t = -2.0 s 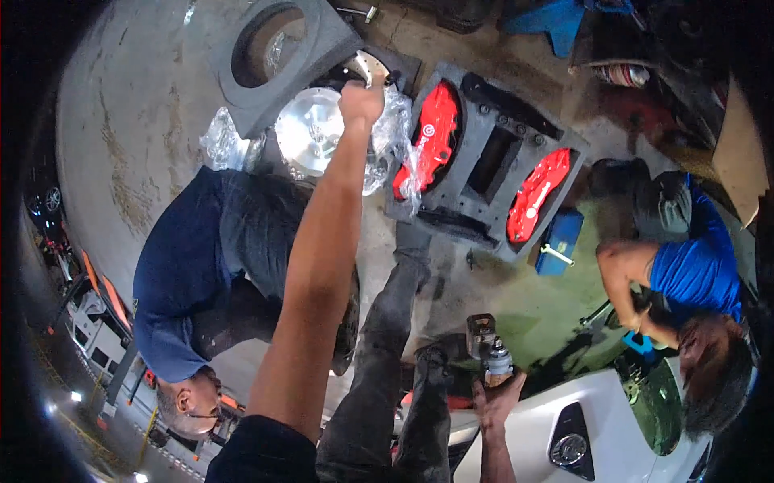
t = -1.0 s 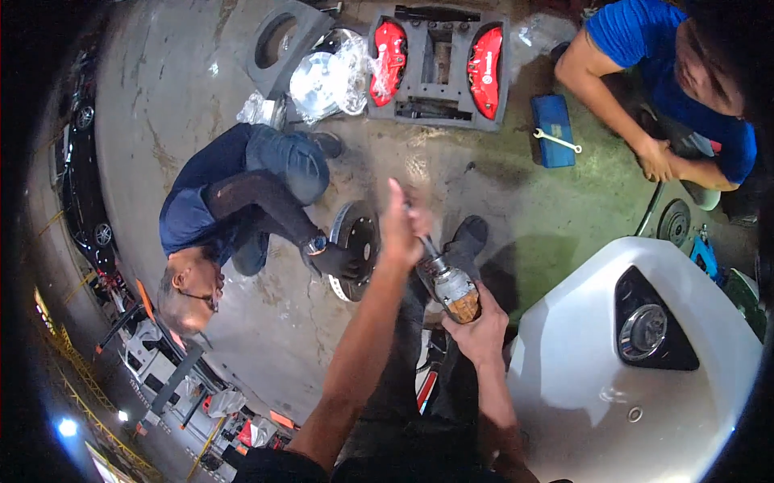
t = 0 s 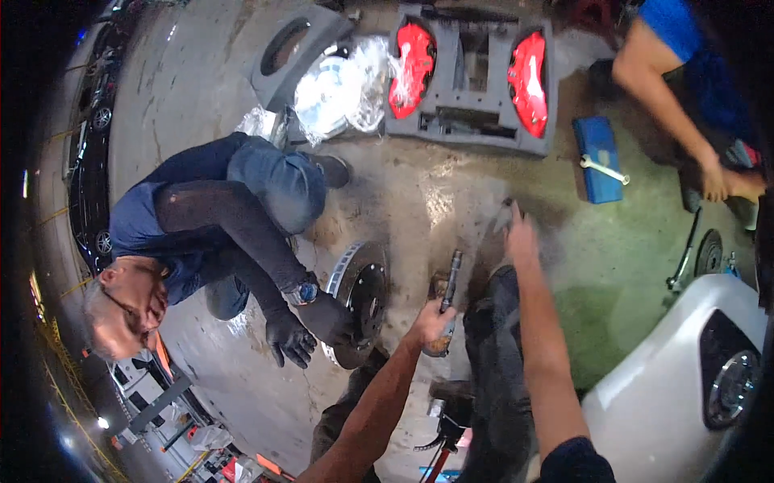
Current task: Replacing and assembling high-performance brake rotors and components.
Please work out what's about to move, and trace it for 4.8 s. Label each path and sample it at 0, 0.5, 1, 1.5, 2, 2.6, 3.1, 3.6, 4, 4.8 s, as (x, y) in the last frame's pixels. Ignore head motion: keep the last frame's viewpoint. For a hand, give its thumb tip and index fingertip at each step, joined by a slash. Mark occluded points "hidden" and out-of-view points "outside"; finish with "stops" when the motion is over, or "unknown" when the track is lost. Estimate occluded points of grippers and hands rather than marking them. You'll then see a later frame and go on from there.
orange cordless impact wrench: (440, 324) (434, 315) (446, 292) stops
long chrome breaker bar: hidden hidden hidden hidden hidden (336, 1) hidden outside outside (367, 400)
black hex bit socket: (508, 203) (503, 205) (450, 334) (442, 285) (476, 309) (468, 300) (312, 335) outside outside (357, 346)
drilled vented brake rotor: (358, 302) (358, 302) (358, 302) (358, 302) (358, 302) (358, 302) (358, 302) (358, 302) (358, 302) (365, 319)
left hand: (453, 306)/(450, 309) (448, 309)/(441, 302) (456, 349)/(438, 309) (454, 318)/(430, 307) (466, 328)/(458, 328) (465, 327)/(450, 329) (313, 378)/(350, 383) (284, 468)/outside outside (361, 347)/(356, 320)
right hand: (508, 233)/(518, 214) (512, 213)/(514, 207) (449, 326)/(464, 325) (403, 50)/(411, 47) (379, 22)/(366, 19) outside unknown

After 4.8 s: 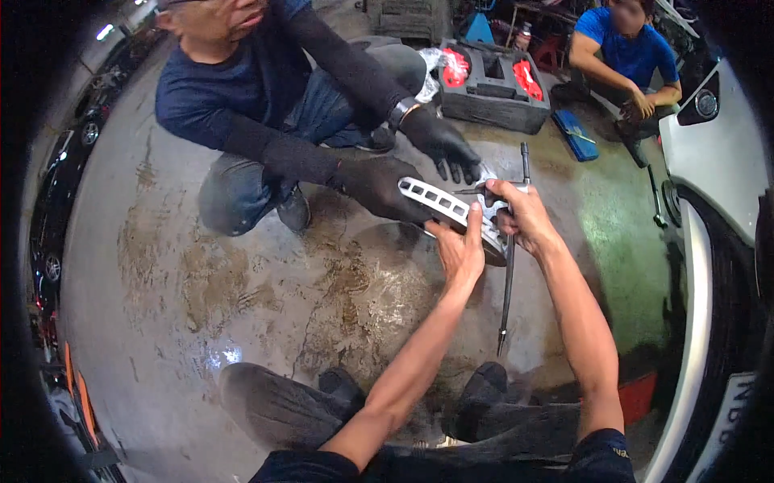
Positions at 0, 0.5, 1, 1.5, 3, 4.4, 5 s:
orange cordless impact wrench: (508, 220) (508, 220) (508, 220) (508, 220) (508, 220) (513, 215) (617, 263)
long socket extension: (525, 163) (525, 163) (525, 163) (525, 163) (525, 163) (539, 171) (657, 169)
long chrome breaker bar: (507, 290) (501, 296) (472, 318) (465, 325) (497, 309) (472, 315) (472, 315)
black hex bit socket: (478, 191) (453, 219) (444, 229) (438, 231) (422, 211) (430, 220) (430, 220)
drilled vented brake rotor: (451, 215) (397, 259) (401, 266) (397, 264) (403, 258) (402, 257) (408, 260)
left hand: (475, 209)/(441, 215) (390, 210)/(387, 238) (398, 209)/(393, 239) (391, 205)/(390, 233) (380, 196)/(384, 221) (412, 232)/(358, 217) (423, 248)/(364, 204)
right hand: (493, 182)/(488, 190) (458, 203)/(452, 211) (456, 216)/(446, 219) (451, 214)/(440, 219) (424, 198)/(429, 201) (511, 193)/(529, 205) (624, 235)/(644, 223)

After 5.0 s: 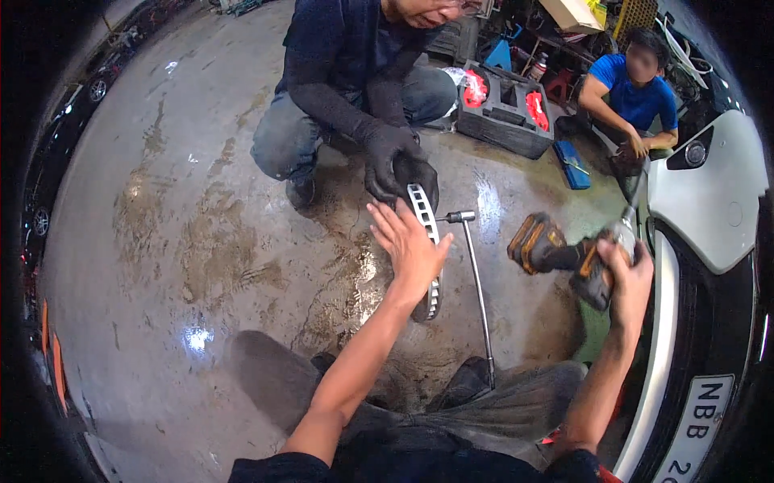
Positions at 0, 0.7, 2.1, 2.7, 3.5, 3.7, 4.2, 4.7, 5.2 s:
orange cordless impact wrench: (597, 266) (285, 278) (327, 290) (287, 369) (265, 340) (268, 344) (248, 352) (300, 344) (322, 333)
long socket extension: (635, 199) (425, 233) (363, 253) (347, 271) (293, 328) (291, 327) (287, 322) (283, 318) (295, 317)
long chrome breaker bar: (479, 296) (477, 297) (512, 324) (448, 321) stops
short black impact socket: hidden hidden hidden hidden hidden hidden (298, 301) (321, 310) (338, 298)
left hand: (445, 240)/(403, 197) (330, 325)/(325, 279) (339, 305)/(341, 291) (299, 366)/(298, 351) (285, 337)/(287, 328) (285, 345)/(284, 334) (266, 354)/(254, 334) (322, 354)/(306, 323) (327, 327)/(321, 306)
right hand: (604, 241)/(620, 238) (463, 222)/(454, 234) (484, 238)/(497, 233) (357, 279)/(365, 270) (342, 310)/(351, 319) (304, 327)/(307, 324) (298, 310)/(294, 296) (309, 315)/(317, 317) (318, 301)/(335, 302)

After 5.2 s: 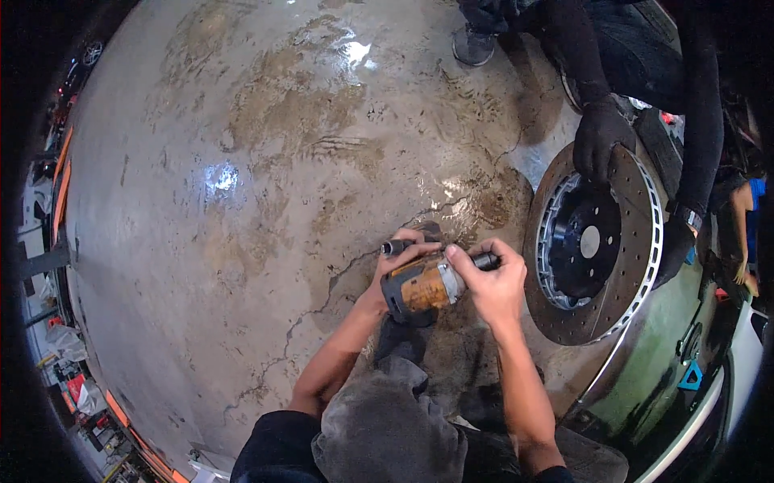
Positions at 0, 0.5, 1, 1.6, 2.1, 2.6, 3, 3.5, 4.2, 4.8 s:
orange cordless impact wrench: (423, 287) (427, 263) (420, 264) (561, 229) (579, 228) (566, 225) stops
long socket extension: (394, 248) (306, 241) hidden hidden hidden hidden hidden hidden hidden hidden
short black impact socket: (484, 261) (480, 253) (476, 245) hidden hidden (615, 234) stops
left hand: (432, 280)/(437, 247) (333, 259)/(335, 229) (416, 298)/(402, 231) (560, 265)/(563, 230) (582, 258)/(582, 227) (574, 261)/(580, 239) (572, 270)/(579, 247) (579, 264)/(577, 255) (575, 263)/(581, 240) (574, 266)/(580, 242)
right hand: (455, 251)/(471, 259) (447, 248)/(479, 212) (684, 305)/(683, 308) (688, 305)/(690, 303) (656, 278)/(648, 270) (627, 281)/(633, 277) (626, 279)/(633, 275) stops

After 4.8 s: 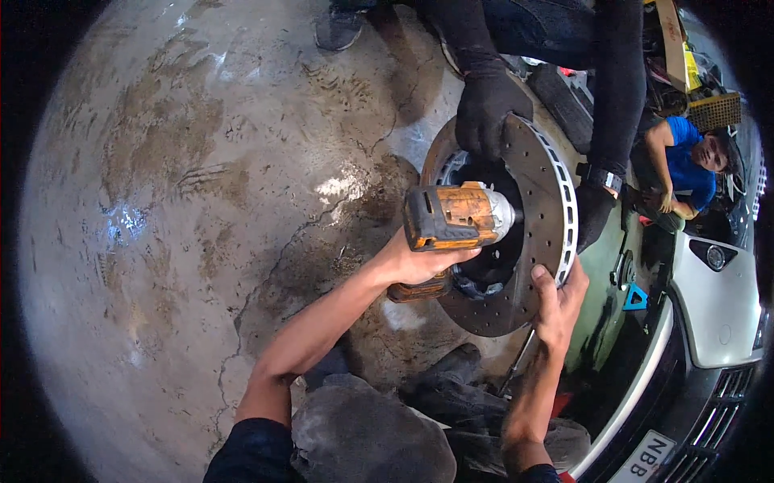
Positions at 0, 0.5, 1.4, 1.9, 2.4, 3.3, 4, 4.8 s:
orange cordless impact wrench: (457, 220) (452, 221) (346, 270) (561, 379) (623, 337) outside (377, 400) (397, 327)
drilled vented brake rotor: (504, 225) (502, 225) (501, 231) (501, 231) (501, 231) (501, 231) (501, 231) (485, 191)
short black impact socket: (518, 216) (513, 217) (423, 271) (496, 309) (585, 354) (645, 439) (454, 267) (430, 225)
left hand: (475, 258)/(478, 229) (468, 257)/(474, 230) (386, 308)/(393, 255) (554, 391)/(600, 289) (565, 413)/(578, 353) outside (431, 398)/(399, 331) (448, 331)/(406, 283)
right hand: (540, 266)/(546, 249) (536, 267)/(545, 248) (498, 302)/(507, 263) (564, 282)/(543, 264) (540, 469)/(531, 470) (525, 384)/(525, 388) (545, 157)/(530, 150) (520, 181)/(511, 184)

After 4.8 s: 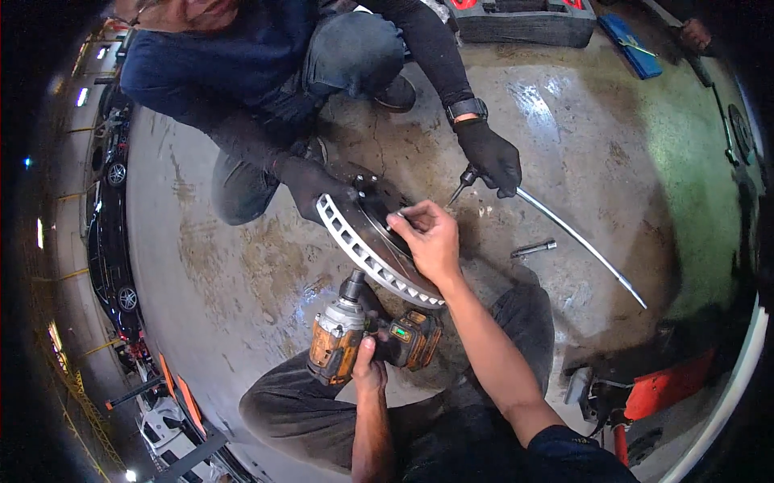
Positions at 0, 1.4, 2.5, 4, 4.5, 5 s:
orange cordless impact wrench: (340, 342) (389, 272) (383, 268) (377, 275) (378, 276) (378, 265)
long chrome breaker bar: (574, 234) (574, 234) (574, 234) (471, 241) (470, 234) (495, 220)
drilled vented brake rotor: (379, 244) (388, 226) (390, 221) (394, 225) stops
short black impact socket: (353, 285) hidden hidden (406, 244) stops
steel extension pipe: hidden hidden hidden (595, 399) (598, 392) (632, 344)
left hand: (368, 341)/(368, 315) (409, 285)/(400, 259) (405, 278)/(404, 263) (401, 283)/(393, 268) (398, 279)/(395, 263) (393, 273)/(404, 264)
right hand: (396, 218)/(404, 218) (426, 257)/(437, 235) (421, 261)/(439, 240) (535, 247)/(510, 276) (528, 229)/(507, 262) (547, 225)/(530, 258)

